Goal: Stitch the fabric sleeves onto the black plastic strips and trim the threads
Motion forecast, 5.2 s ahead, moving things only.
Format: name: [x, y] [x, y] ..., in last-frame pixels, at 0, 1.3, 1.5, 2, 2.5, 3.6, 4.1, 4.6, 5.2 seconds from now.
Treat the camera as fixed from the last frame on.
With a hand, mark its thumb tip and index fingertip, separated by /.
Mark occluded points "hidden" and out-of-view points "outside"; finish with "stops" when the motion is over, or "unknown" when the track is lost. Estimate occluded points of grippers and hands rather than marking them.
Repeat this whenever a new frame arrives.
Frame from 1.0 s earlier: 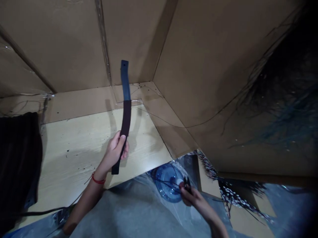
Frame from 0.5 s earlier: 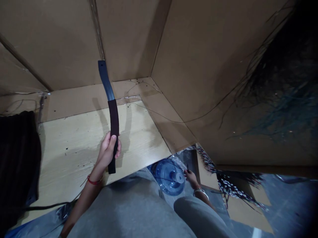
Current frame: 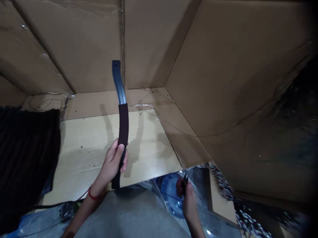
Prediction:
black plastic strip with dark fabric sleeve: [124, 124] [109, 116] [112, 118] [106, 117] [107, 116] [119, 123] [97, 121] [110, 123] [115, 121]
black thread snips: [184, 183] [133, 159] [133, 159] [131, 161] [131, 161] [131, 162] [130, 171] [126, 164] [128, 162]
left hand: [124, 144]/[127, 145] [112, 147]/[120, 141] [113, 148]/[123, 143] [110, 144]/[120, 144] [111, 145]/[121, 144] [114, 156]/[124, 146] [95, 153]/[115, 140] [99, 154]/[117, 142] [110, 149]/[119, 141]
right hand: [186, 178]/[178, 185] [122, 157]/[126, 170] [124, 157]/[126, 169] [122, 161]/[123, 173] [122, 161]/[124, 172] [120, 160]/[129, 174] [118, 167]/[126, 182] [115, 163]/[125, 176] [117, 156]/[125, 170]

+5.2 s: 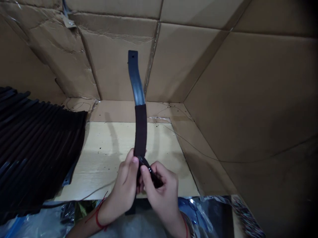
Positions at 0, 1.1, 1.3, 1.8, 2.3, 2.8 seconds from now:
black plastic strip with dark fabric sleeve: [141, 131] [121, 129] [123, 130] [113, 131] [121, 130] outside
black thread snips: [151, 173] [135, 166] [135, 165] [129, 173] [129, 164] [127, 151]
left hand: [136, 156]/[141, 150] [118, 149]/[129, 147] [119, 155]/[126, 149] [107, 157]/[122, 151] [113, 157]/[122, 152] outside
right hand: [141, 165]/[146, 180] [128, 163]/[133, 175] [128, 161]/[134, 173] [122, 169]/[129, 182] [121, 162]/[129, 175] [122, 151]/[133, 159]

